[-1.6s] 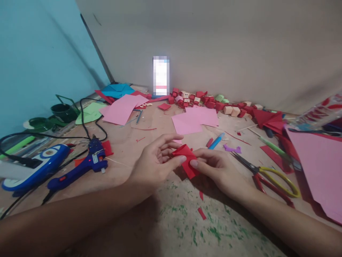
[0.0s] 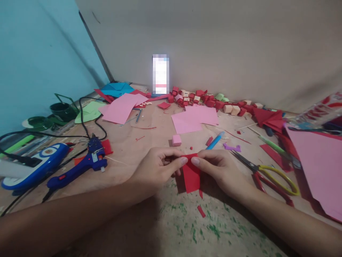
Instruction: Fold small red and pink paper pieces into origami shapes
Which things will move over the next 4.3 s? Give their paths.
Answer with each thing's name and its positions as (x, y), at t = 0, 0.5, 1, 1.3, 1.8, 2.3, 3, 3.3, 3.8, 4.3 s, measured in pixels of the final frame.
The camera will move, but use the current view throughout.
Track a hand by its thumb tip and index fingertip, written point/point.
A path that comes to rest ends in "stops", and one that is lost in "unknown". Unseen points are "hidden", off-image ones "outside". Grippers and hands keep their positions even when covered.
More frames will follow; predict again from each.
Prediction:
creased red paper square: (191, 172) (191, 176) (187, 182) (184, 168) (189, 157) (189, 162) (187, 166) (187, 169) (185, 170) (186, 167)
left hand: (188, 160)/(191, 163) (190, 162)/(190, 166) (192, 164)/(191, 167) (181, 148)/(181, 155) (192, 173)/(195, 174) (190, 156)/(188, 162) (191, 158)/(187, 168) (190, 159)/(184, 171) (189, 160)/(189, 170) (189, 157)/(188, 165)
right hand: (191, 159)/(191, 170) (191, 160)/(193, 172) (185, 168)/(191, 183) (187, 162)/(188, 174) (194, 157)/(196, 173) (192, 161)/(196, 173) (189, 163)/(193, 175) (191, 161)/(196, 174) (193, 157)/(196, 168) (195, 156)/(196, 171)

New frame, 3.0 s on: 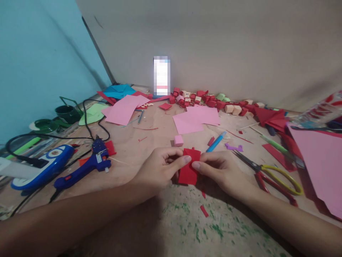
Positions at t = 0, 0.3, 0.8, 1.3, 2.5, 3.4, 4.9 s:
creased red paper square: (189, 166) (190, 169) (187, 170) (189, 167) (178, 158) (190, 159) (192, 158)
left hand: (193, 158)/(189, 168) (193, 159)/(187, 171) (192, 160)/(191, 170) (191, 157)/(190, 165) (175, 135)/(174, 141) (196, 162)/(188, 164) (183, 148)/(185, 146)
right hand: (191, 163)/(196, 175) (193, 161)/(198, 174) (195, 157)/(198, 168) (198, 156)/(199, 171) (192, 157)/(190, 166) (193, 157)/(189, 155) (199, 153)/(192, 147)

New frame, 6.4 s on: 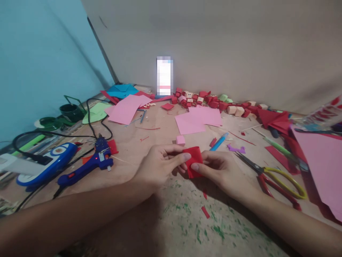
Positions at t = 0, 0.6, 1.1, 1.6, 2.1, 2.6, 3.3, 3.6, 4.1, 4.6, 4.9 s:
creased red paper square: (193, 162) (194, 164) (196, 161) (196, 162) (197, 165) (197, 167) (194, 163) (190, 176) (184, 166) (185, 166) (182, 160)
left hand: (193, 155)/(193, 153) (191, 156)/(193, 158) (193, 159)/(193, 165) (192, 158)/(192, 165) (193, 160)/(193, 168) (195, 164)/(195, 170) (194, 159)/(192, 164) (199, 167)/(196, 167) (187, 150)/(184, 157) (186, 149)/(183, 157) (182, 144)/(180, 150)
right hand: (190, 164)/(189, 168) (192, 164)/(190, 169) (196, 157)/(193, 164) (195, 158)/(194, 166) (199, 156)/(203, 170) (202, 153)/(201, 165) (198, 158)/(199, 173) (190, 170)/(204, 187) (190, 167)/(192, 185) (191, 171)/(194, 186) (194, 169)/(197, 183)

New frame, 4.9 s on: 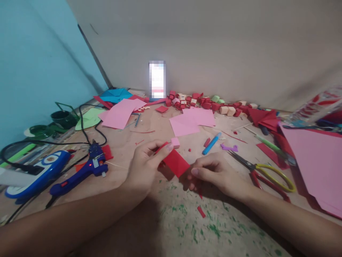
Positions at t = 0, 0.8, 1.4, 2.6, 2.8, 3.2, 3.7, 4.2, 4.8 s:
creased red paper square: (175, 161) (181, 176) (189, 157) (188, 157) (188, 156) (187, 158) (188, 155) (187, 155) (184, 159)
left hand: (175, 146)/(174, 152) (188, 163)/(186, 172) (193, 162)/(192, 159) (185, 158)/(183, 153) (182, 154)/(180, 154) (180, 154)/(181, 151) (183, 153)/(178, 149) (180, 149)/(177, 146) (179, 151)/(176, 147)
right hand: (187, 170)/(191, 184) (185, 171)/(187, 182) (194, 153)/(192, 157) (190, 155)/(184, 150) (190, 156)/(186, 150) (191, 154)/(190, 154) (192, 153)/(187, 147) (191, 154)/(187, 152) (194, 153)/(189, 152)

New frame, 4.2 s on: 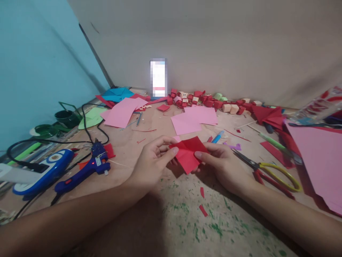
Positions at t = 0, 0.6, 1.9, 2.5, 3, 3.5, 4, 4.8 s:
left hand: (182, 148)/(179, 144) (181, 149)/(177, 146) (179, 141)/(176, 143) (196, 162)/(191, 149) (179, 154)/(188, 149) (181, 149)/(184, 145) (182, 147)/(181, 143) (175, 144)/(176, 144)
right hand: (193, 153)/(189, 150) (196, 151)/(191, 150) (193, 152)/(192, 159) (197, 147)/(196, 156) (198, 148)/(190, 141) (193, 159)/(186, 151) (192, 153)/(190, 145) (199, 153)/(193, 151)

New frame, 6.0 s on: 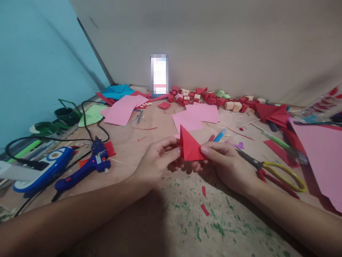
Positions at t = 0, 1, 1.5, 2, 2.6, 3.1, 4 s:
creased red paper square: (190, 147) (191, 155) (183, 148) (183, 148) (187, 157) (188, 163) (182, 157)
left hand: (186, 150)/(186, 148) (187, 147)/(184, 148) (180, 141)/(177, 143) (189, 152)/(184, 142) (194, 164)/(186, 151) (201, 171)/(190, 157) (190, 157)/(184, 145)
right hand: (198, 148)/(195, 155) (198, 149)/(191, 148) (199, 171)/(186, 140) (199, 163)/(184, 142) (192, 164)/(187, 153) (187, 164)/(193, 161) (199, 167)/(186, 152)

